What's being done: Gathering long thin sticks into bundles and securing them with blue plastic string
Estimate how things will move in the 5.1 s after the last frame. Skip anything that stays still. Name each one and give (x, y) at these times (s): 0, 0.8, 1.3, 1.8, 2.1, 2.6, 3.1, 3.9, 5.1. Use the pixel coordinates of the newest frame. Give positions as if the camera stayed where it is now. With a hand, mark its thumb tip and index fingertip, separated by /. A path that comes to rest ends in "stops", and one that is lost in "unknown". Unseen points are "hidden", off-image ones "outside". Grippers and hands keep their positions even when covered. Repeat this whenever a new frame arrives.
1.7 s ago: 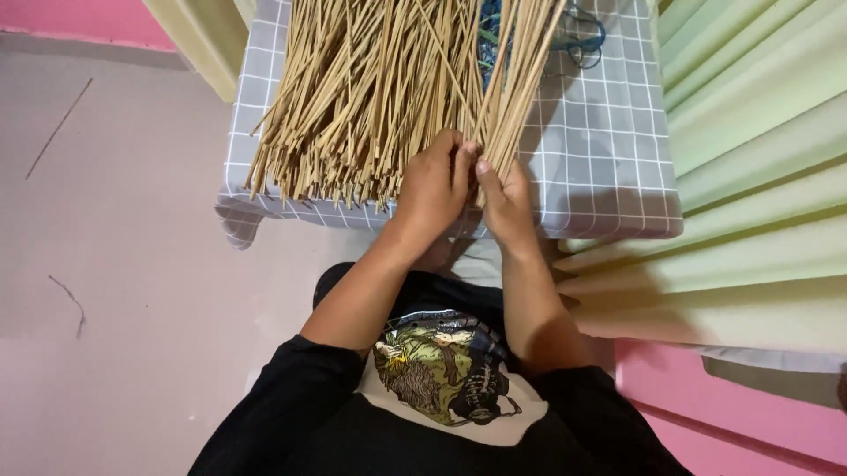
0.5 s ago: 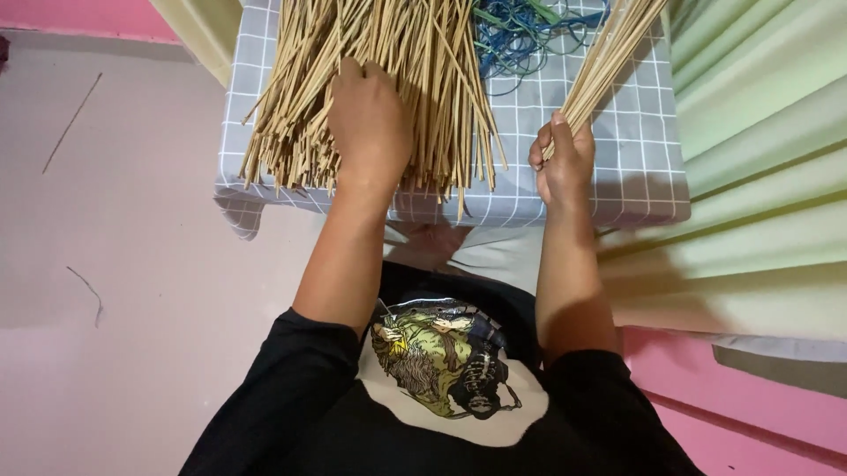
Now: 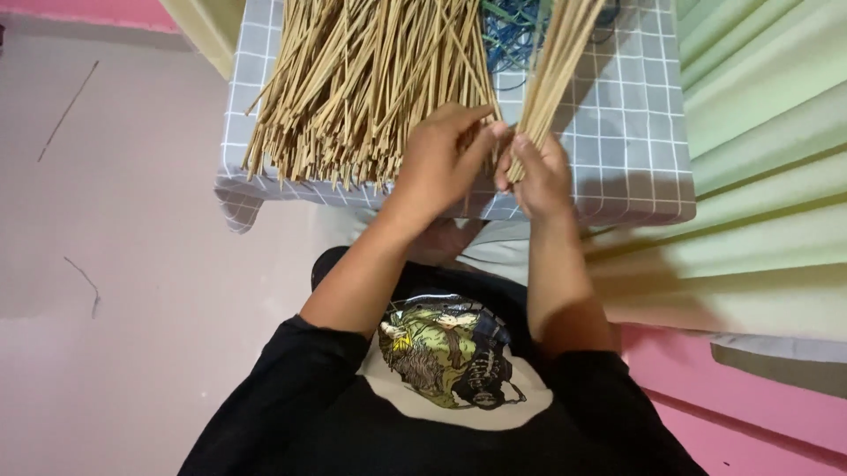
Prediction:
small bundle of thin tan sticks: (551, 77) (614, 59) (592, 63) (595, 66) (555, 82) (537, 89) (610, 85) (522, 97) (596, 94)
left hand: (489, 132)/(493, 115) (385, 56)/(385, 64) (374, 50)/(372, 59) (384, 55)/(383, 54) (499, 135)/(498, 118) (463, 119)/(471, 118) (380, 57)/(374, 68) (492, 146)/(497, 136) (358, 65)/(360, 78)
right hand: (522, 133)/(516, 138) (563, 103)/(561, 101) (553, 105)/(549, 104) (555, 107)/(550, 105) (523, 136)/(510, 135) (491, 143)/(486, 138) (553, 135)/(553, 129) (492, 148)/(484, 141) (549, 139)/(546, 138)

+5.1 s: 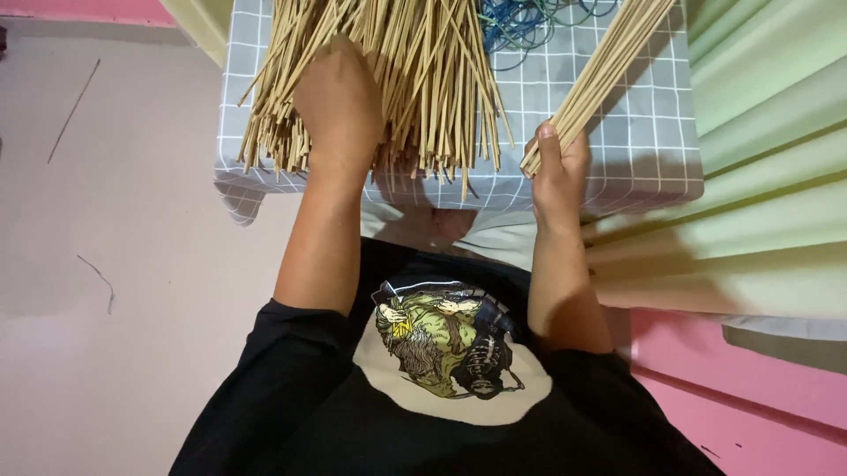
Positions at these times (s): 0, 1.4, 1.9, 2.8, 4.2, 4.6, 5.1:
small bundle of thin tan sticks: (594, 79) (565, 78) (524, 87) (601, 80) (591, 84) (508, 90) (561, 87)
left hand: (350, 56)/(353, 68) (361, 49)/(363, 57) (463, 108)/(462, 103) (373, 47)/(366, 62) (376, 44)/(378, 51) (479, 135)/(482, 126) (390, 42)/(385, 56)
right hand: (546, 127)/(544, 126) (522, 130)/(519, 134) (501, 143)/(489, 144) (546, 131)/(538, 138) (532, 137)/(525, 139) (486, 155)/(480, 146) (518, 142)/(514, 145)

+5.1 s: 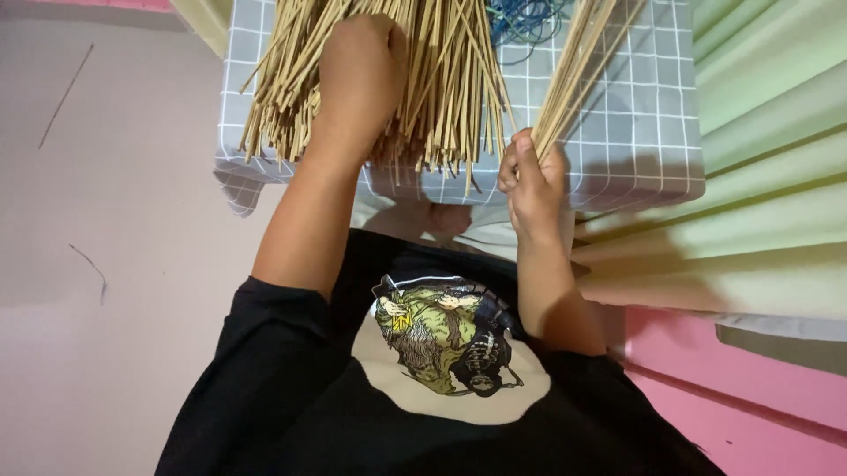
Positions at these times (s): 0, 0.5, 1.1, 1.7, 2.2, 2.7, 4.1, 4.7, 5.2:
small bundle of thin tan sticks: (566, 82) (534, 89) (516, 91) (592, 82) (504, 95) (509, 95) (600, 86) (594, 88) (514, 98)
left hand: (394, 34)/(390, 48) (479, 125)/(482, 116) (469, 127)/(473, 128) (382, 36)/(376, 38) (484, 139)/(490, 144) (474, 133)/(463, 158) (382, 43)/(389, 53) (366, 40)/(370, 37) (475, 146)/(481, 154)
right hand: (522, 138)/(518, 140) (509, 141)/(493, 145) (484, 153)/(474, 150) (532, 139)/(527, 140) (477, 162)/(465, 169) (477, 163)/(464, 174) (531, 145)/(519, 146) (527, 147)/(514, 148) (475, 173)/(464, 176)

